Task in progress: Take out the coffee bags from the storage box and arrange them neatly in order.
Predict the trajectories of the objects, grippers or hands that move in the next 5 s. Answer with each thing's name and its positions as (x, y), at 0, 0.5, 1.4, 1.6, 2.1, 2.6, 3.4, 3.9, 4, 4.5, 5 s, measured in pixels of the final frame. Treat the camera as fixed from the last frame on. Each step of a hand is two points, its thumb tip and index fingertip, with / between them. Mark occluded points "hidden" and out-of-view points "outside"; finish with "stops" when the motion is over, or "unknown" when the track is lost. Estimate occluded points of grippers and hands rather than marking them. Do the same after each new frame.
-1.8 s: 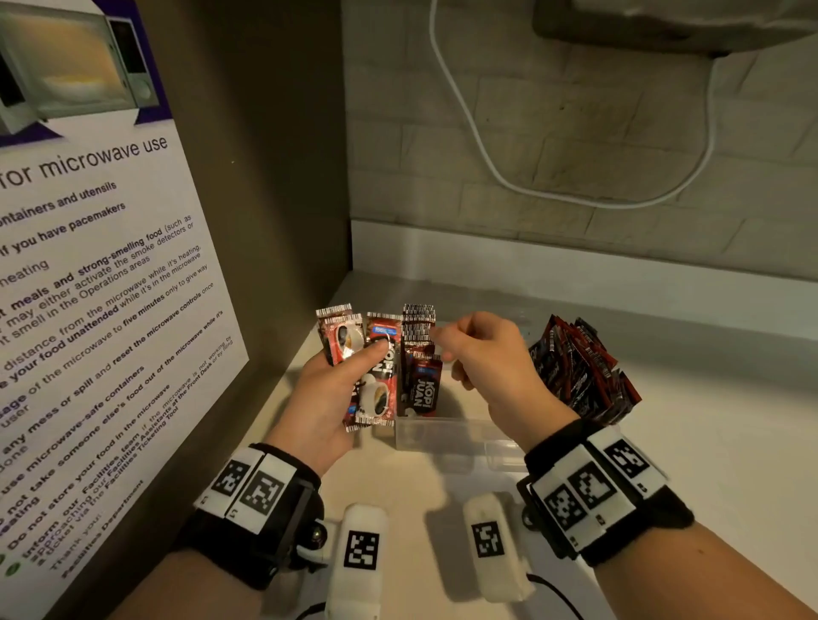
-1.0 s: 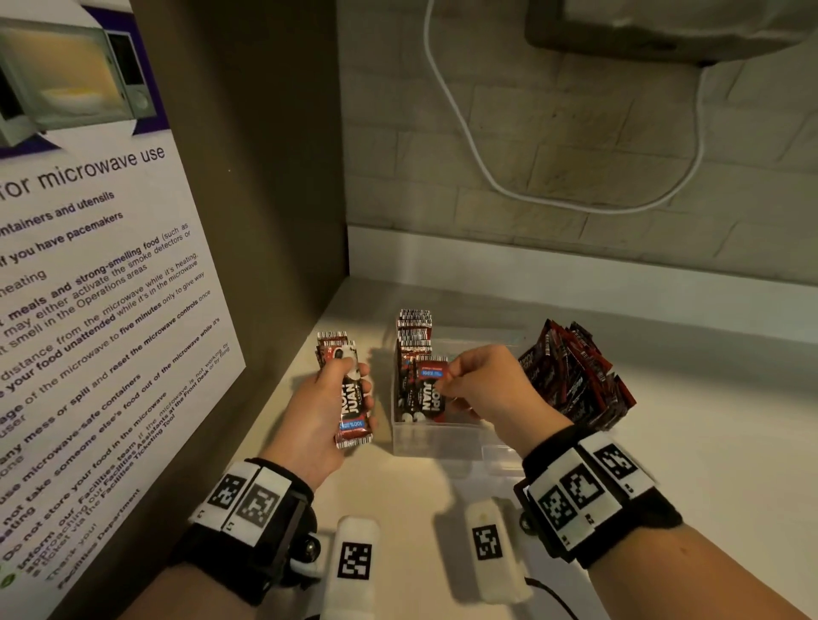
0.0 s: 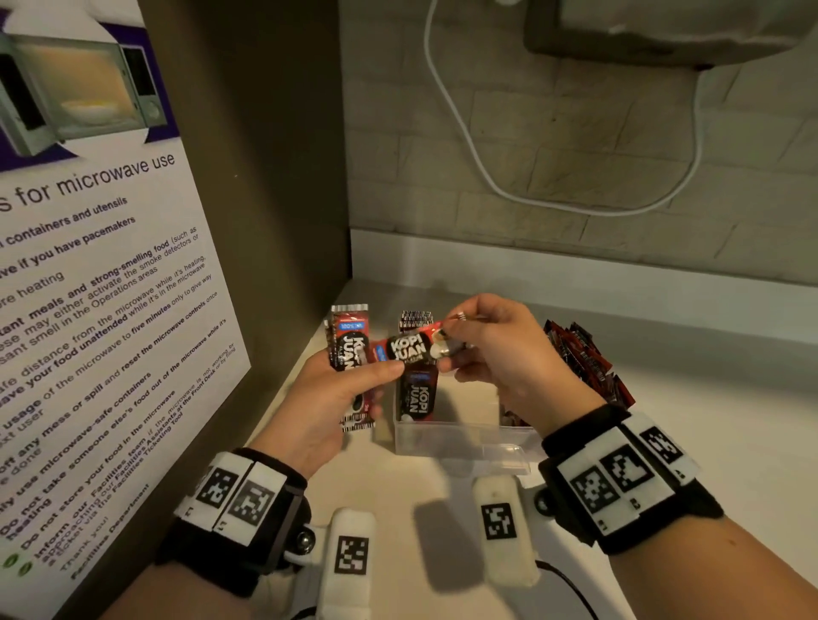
red and black Kopi Juan coffee sachet: (410, 346) (434, 347) (411, 386) (412, 390) (414, 388) (413, 390) (417, 397) stops
red and black Kopi Juan coffee sachet: (353, 358) (346, 334) (390, 368) (390, 365) (392, 364) (390, 364) (406, 345) (421, 306) (443, 286) (451, 369) (449, 376)
red and black Kopi Juan coffee sachet: hidden hidden hidden hidden hidden hidden (379, 344) (374, 362) (368, 365) (347, 380) (362, 388)
left hand: (401, 365)/(392, 352) (392, 322)/(382, 329) (400, 377)/(408, 377) (400, 369)/(405, 367) (404, 371)/(411, 353) (402, 376)/(414, 364) (414, 334)/(414, 324) (411, 348)/(406, 338) (402, 351)/(397, 348) (365, 349)/(367, 357) (388, 368)/(386, 365)
right hand: (443, 326)/(446, 326) (442, 379)/(445, 370) (405, 414)/(399, 403) (401, 411)/(395, 395) (395, 413)/(400, 369) (383, 414)/(403, 367) (410, 322)/(413, 331) (437, 294)/(451, 291) (467, 276)/(481, 275) (475, 320)/(460, 317) (458, 357)/(447, 351)

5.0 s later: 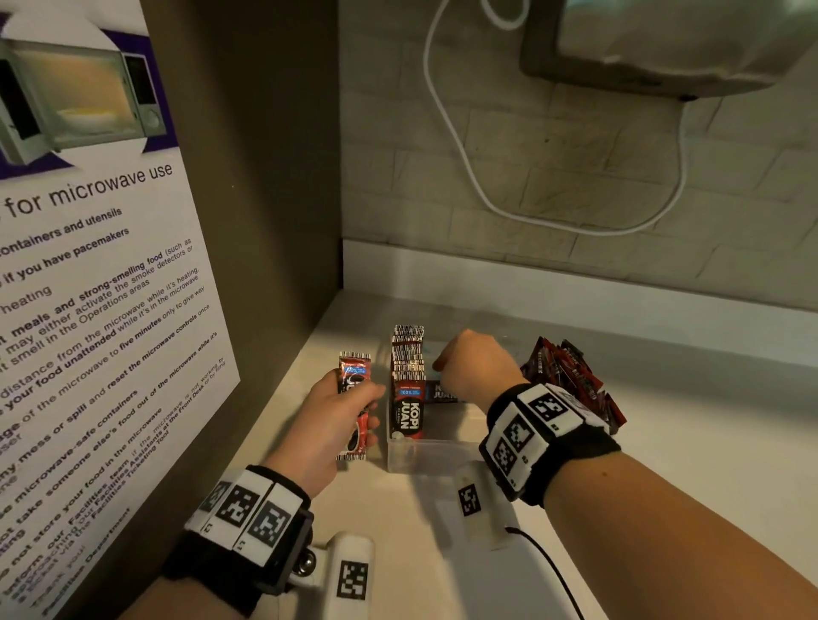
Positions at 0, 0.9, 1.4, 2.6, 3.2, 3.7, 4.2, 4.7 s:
red and black Kopi Juan coffee sachet: (441, 391) (439, 376) (442, 364) hidden (440, 360) stops
red and black Kopi Juan coffee sachet: (355, 404) (354, 405) (363, 407) (401, 365) (453, 370) (450, 363) stops
left hand: (382, 384)/(380, 381) (382, 385)/(381, 384) (391, 389)/(391, 389) (404, 360)/(410, 346) (425, 435)/(402, 365) (420, 412)/(408, 362) (419, 416)/(413, 364) (412, 413)/(413, 342)
right hand: (451, 372)/(439, 365) (466, 363)/(463, 367) (448, 374)/(450, 374) (398, 342)/(407, 344) (457, 370)/(461, 362) (439, 371)/(454, 368) (429, 364)/(454, 368) (428, 336)/(419, 355)

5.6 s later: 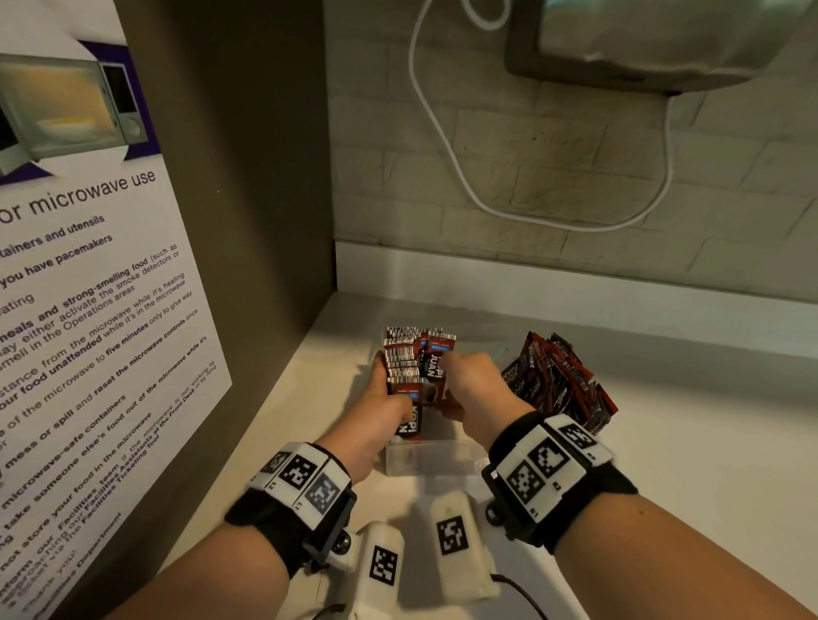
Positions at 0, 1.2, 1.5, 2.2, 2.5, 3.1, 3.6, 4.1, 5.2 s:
red and black Kopi Juan coffee sachet: (435, 366) (432, 409) (432, 409) (452, 414) (453, 397) (434, 354) (434, 359) stops
left hand: (408, 416)/(413, 350) (394, 340)/(433, 359) (394, 338)/(432, 356) (411, 424)/(396, 341) (407, 424)/(399, 345) (407, 423)/(404, 347) (404, 427)/(401, 347) (406, 426)/(402, 346) (531, 427)/(496, 373)
right hand: (440, 364)/(433, 373) (421, 347)/(402, 343) (418, 346)/(401, 348) (469, 396)/(470, 396) (484, 381)/(484, 378) (452, 364)/(445, 356) (436, 369)/(448, 347) (438, 362)/(443, 348) (552, 328)/(554, 325)

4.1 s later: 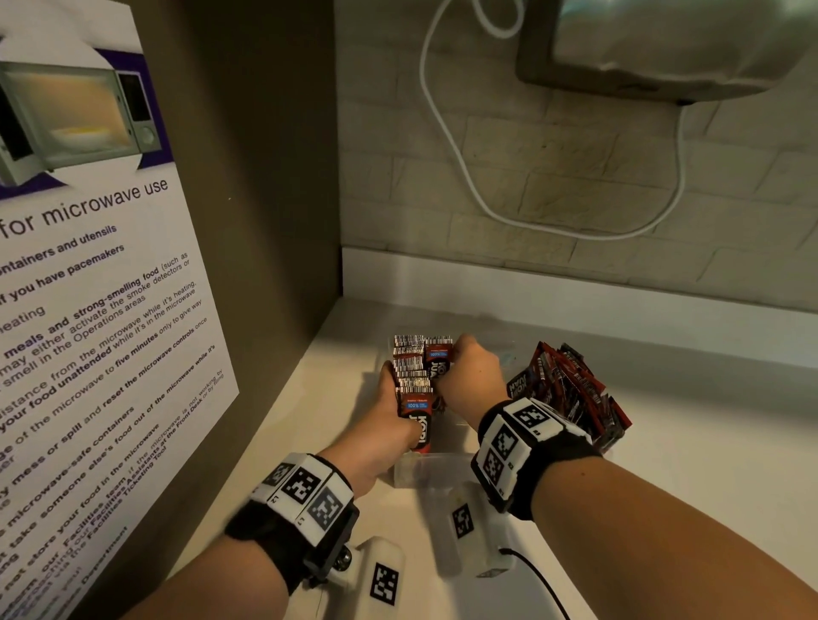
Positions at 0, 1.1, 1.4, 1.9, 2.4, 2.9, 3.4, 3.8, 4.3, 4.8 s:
bunch of red and black coffee sachets: hidden (547, 390) (537, 378) (527, 382) (522, 378) (534, 373) (543, 382) (540, 386) (540, 385) (528, 381)
left hand: (414, 437)/(410, 355) (542, 440)/(504, 383) (541, 448)/(518, 394) (521, 437)/(519, 426) (511, 409)/(500, 413) (530, 406)/(527, 394) (542, 442)/(535, 378) (550, 430)/(540, 394) (543, 425)/(538, 388) (535, 404)/(526, 377)
right hand: (445, 371)/(451, 357) (564, 340)/(565, 336) (523, 387)/(539, 329) (540, 401)/(536, 349) (543, 396)/(540, 342) (546, 393)/(548, 343) (549, 392)/(552, 328) (539, 390)/(544, 339) (555, 401)/(547, 338) (558, 380)/(543, 336)

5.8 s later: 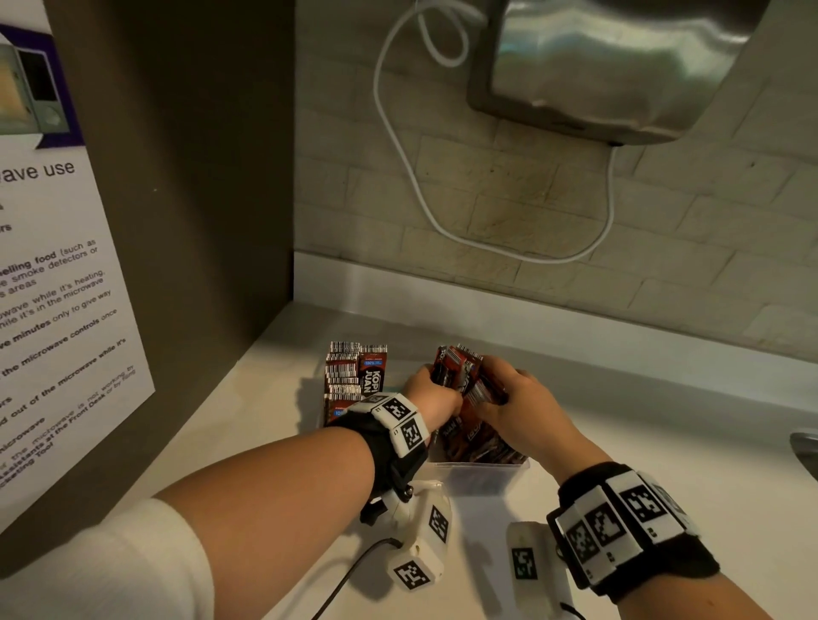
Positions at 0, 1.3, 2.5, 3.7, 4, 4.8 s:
left hand: (457, 410)/(453, 382) (475, 409)/(467, 385) (467, 404)/(451, 375) (479, 404)/(464, 378) (472, 408)/(456, 380) (475, 411)/(460, 391)
right hand: (476, 399)/(475, 351) (484, 448)/(491, 360) (462, 430)/(486, 358) (479, 396)/(473, 357) (487, 400)/(476, 360) (474, 448)/(473, 385)

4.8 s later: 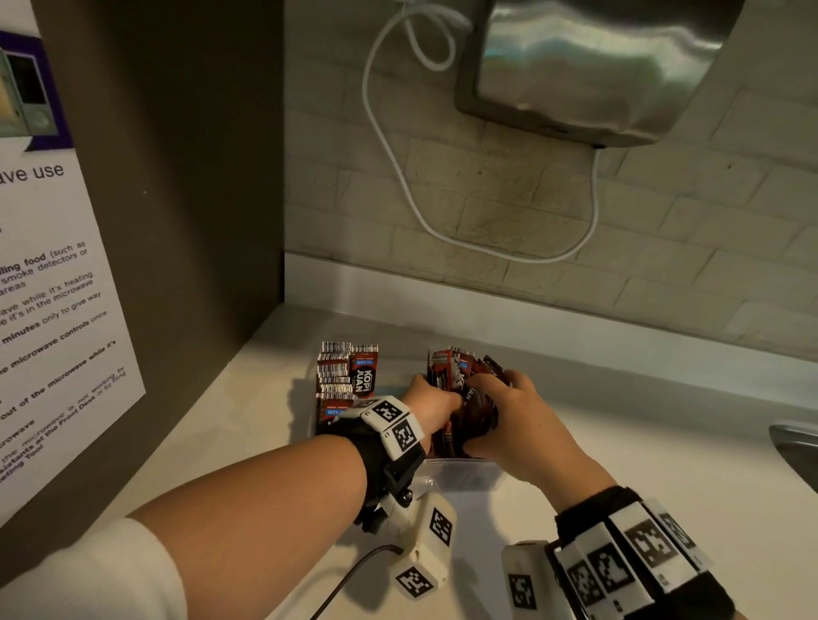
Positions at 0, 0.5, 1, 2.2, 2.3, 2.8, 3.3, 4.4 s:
bunch of red and black coffee sachets: (449, 387) (442, 385) (434, 384) (373, 345) (366, 344) (373, 363) (384, 349) (329, 351)
left hand: (465, 409)/(451, 389) (460, 408)/(448, 385) (453, 408)/(442, 384) (400, 314)/(412, 331) (399, 321)/(404, 335) (403, 317)/(349, 261) (422, 338)/(414, 327) (370, 335)/(381, 330)
right hand: (464, 444)/(463, 383) (467, 436)/(463, 375) (456, 435)/(466, 367) (368, 417)/(404, 383) (363, 419)/(408, 382) (366, 422)/(399, 385) (370, 401)/(395, 366) (395, 384)/(388, 367)

